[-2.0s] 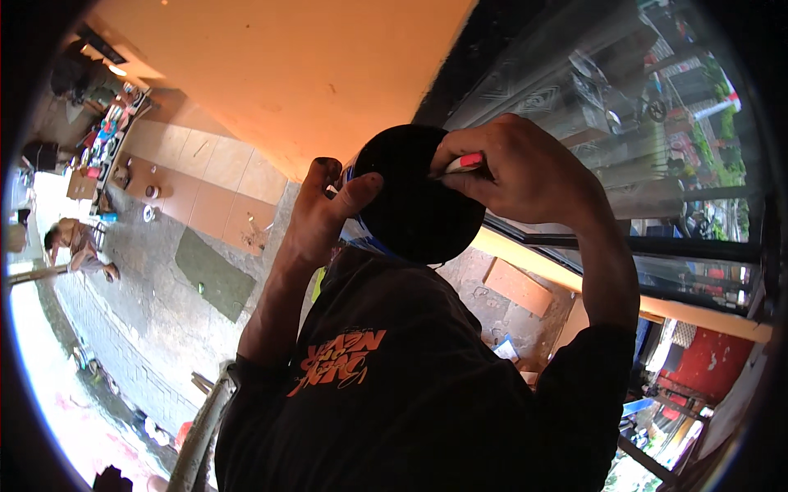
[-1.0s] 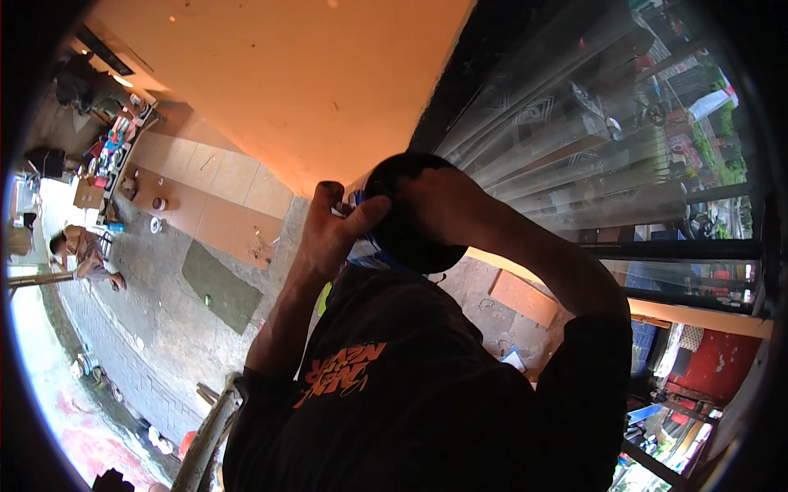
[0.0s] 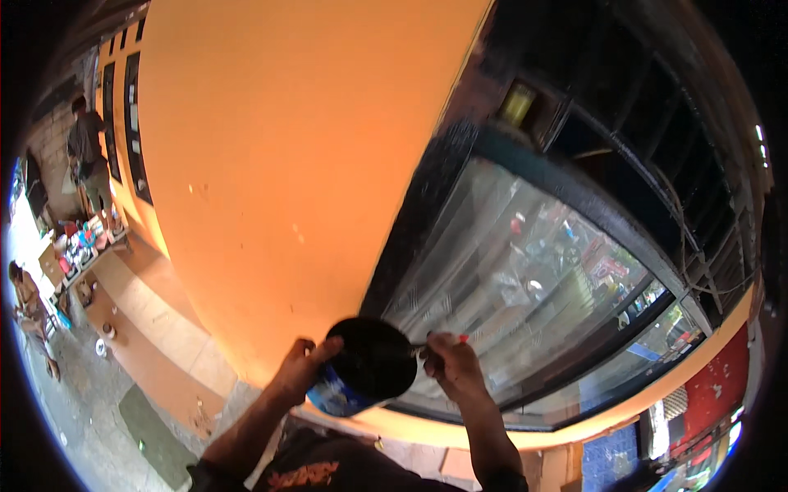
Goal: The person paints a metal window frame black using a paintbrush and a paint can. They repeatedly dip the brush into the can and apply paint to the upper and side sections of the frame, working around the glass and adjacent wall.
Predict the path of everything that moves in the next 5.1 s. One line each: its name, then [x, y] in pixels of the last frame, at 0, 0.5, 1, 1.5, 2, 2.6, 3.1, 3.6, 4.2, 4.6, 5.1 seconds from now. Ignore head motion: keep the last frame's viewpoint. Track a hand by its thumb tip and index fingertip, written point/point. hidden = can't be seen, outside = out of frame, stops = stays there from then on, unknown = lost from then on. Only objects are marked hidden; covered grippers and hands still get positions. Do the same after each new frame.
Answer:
blue can of black paint: [363, 365] [376, 358] [346, 374] [330, 372] [328, 377] [331, 376] stops
paintbrush with red-tipped handle: [428, 347] [484, 259] [609, 29] [574, 32] [539, 93] [566, 14] [592, 17] [561, 30] [511, 135] [590, 4] [549, 39]
left hand: [338, 341]/[325, 350] [343, 327]/[342, 331] [308, 346]/[305, 352] [293, 348]/[292, 354] [291, 351]/[293, 357] [296, 353]/[296, 356] [296, 349]/[293, 354] [297, 348]/[295, 356] [289, 347]/[288, 353] [296, 344]/[300, 348] [295, 347]/[293, 356]
right hand: [433, 333]/[427, 344] [515, 268]/[505, 264] [607, 14]/[607, 22] [563, 16]/[570, 28] [506, 82]/[524, 86] outside/[562, 11] [571, 3]/[596, 18] [548, 7]/[564, 31] [500, 125]/[511, 119] outside/[588, 1] [539, 31]/[550, 40]

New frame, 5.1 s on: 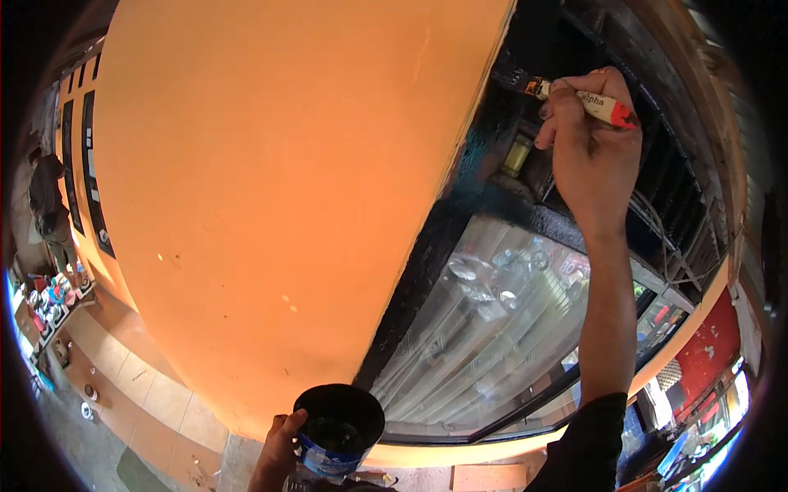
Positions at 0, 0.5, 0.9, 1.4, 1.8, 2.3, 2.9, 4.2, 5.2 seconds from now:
paintbrush with red-tipped handle: [563, 96] [524, 186] [582, 47] [536, 165] [473, 263] [560, 128] [504, 228] [633, 44] outside
right hand: [553, 87]/[563, 96] [508, 171]/[522, 179] [572, 35]/[575, 44] [517, 152]/[533, 158] [459, 247]/[474, 248] [547, 118]/[560, 126] [490, 221]/[503, 222] [633, 38]/[634, 43] outside

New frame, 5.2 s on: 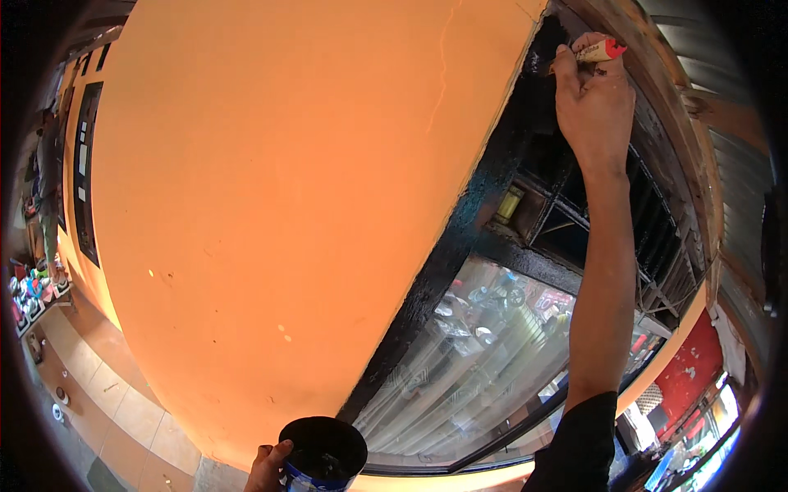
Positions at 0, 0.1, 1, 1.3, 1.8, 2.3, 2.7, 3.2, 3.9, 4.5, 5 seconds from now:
blue can of black paint: [321, 455] [321, 457] [324, 462] [326, 461] [322, 460] [322, 461] [320, 462] [324, 460] [320, 437] stops
paintbrush with red-tipped handle: [579, 57] [576, 57] [525, 181] [555, 138] [561, 122] [528, 162] [506, 221] [551, 127] [598, 12] [593, 77] [596, 21]
right hand: [561, 49]/[573, 50] [558, 51]/[570, 52] [507, 171]/[518, 167] [543, 129]/[556, 128] [550, 106]/[562, 110] [505, 152]/[519, 156] [480, 221]/[489, 219] [539, 111]/[554, 114] [576, 5]/[591, 8] [574, 60]/[584, 64] [583, 21]/[592, 19]

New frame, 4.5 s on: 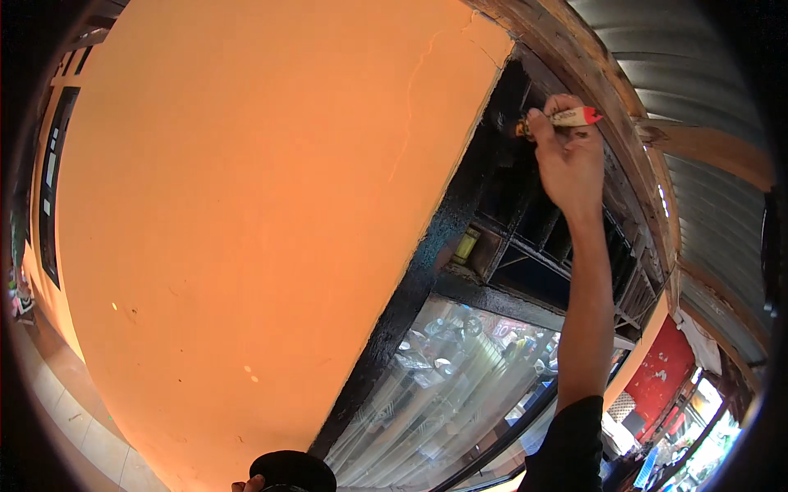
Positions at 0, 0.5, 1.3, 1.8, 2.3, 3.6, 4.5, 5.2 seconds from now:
blue can of black paint: [293, 474] [298, 472] [299, 470] [301, 481] [305, 479] [306, 484] [302, 476] [303, 474]
paintbrush with red-tipped handle: [550, 121] [558, 64] [554, 135] [519, 164] [502, 231] [525, 145] [556, 90] [571, 88]
left hand: [257, 479]/[264, 481] [261, 479]/[270, 482] [264, 478]/[275, 487] [266, 484]/outside [268, 479]/[281, 491] [271, 488]/outside [266, 481]/[277, 491] [266, 481]/[278, 487]
right hand: [534, 106]/[542, 108] [545, 65]/[554, 63] [542, 136]/[548, 136] [514, 164]/[512, 156] [482, 250]/[486, 243] [513, 152]/[520, 142] [546, 88]/[552, 84] [571, 85]/[575, 87]

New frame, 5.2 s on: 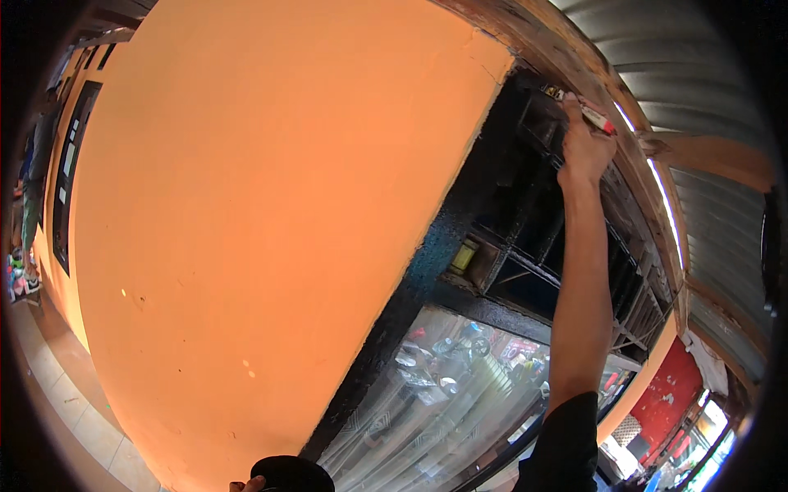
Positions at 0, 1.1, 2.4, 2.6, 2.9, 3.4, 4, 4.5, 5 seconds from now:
blue can of black paint: [293, 476] [291, 478] outside outside outside outside outside outside outside
paintbrush with red-tipped handle: [570, 102] [556, 101] [360, 464] [364, 465] [337, 487] outside hidden hidden hidden
left hand: [255, 478]/[267, 486] [256, 483]/[266, 490] [253, 487]/[252, 490] outside/[246, 487] outside outside outside outside/[306, 488] outside/[349, 484]
right hand: [570, 99]/[575, 101] [546, 107]/[552, 102] [366, 469]/[355, 461] [368, 477]/[362, 467] [344, 491]/[333, 485] outside outside outside outside/[414, 491]

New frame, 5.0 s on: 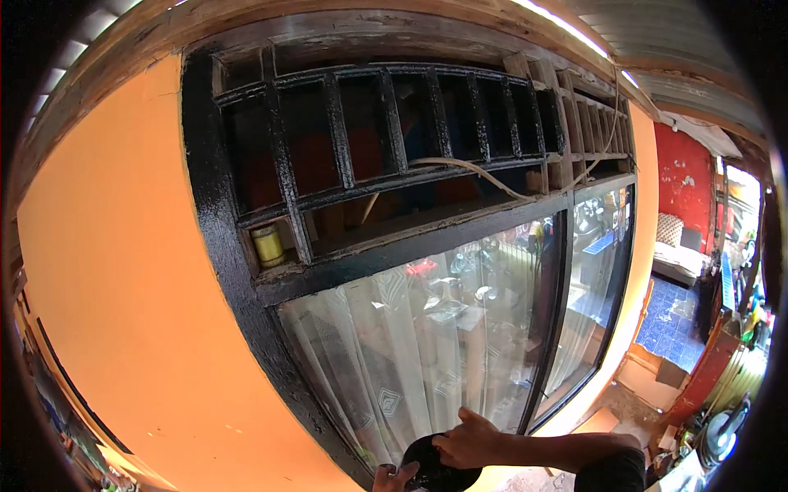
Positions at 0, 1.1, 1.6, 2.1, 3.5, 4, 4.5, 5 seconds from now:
blue can of black paint: [437, 467] [430, 465] [428, 460] [393, 465] [346, 477] stops
paintbrush with red-tipped handle: hidden hidden [482, 365] [302, 30] [308, 25] [276, 39] [384, 17] hidden
left hand: [414, 476]/[404, 465] [398, 462]/[400, 469] [396, 461]/[400, 472] [362, 479]/[373, 491] outside outside outside outside
right hand: [441, 459]/[449, 450] [434, 466]/[449, 459] [496, 385]/[496, 377] [302, 24]/[311, 20] [306, 12]/[309, 15] [256, 32]/[267, 31] [384, 9]/[394, 12] [318, 26]/[323, 25]

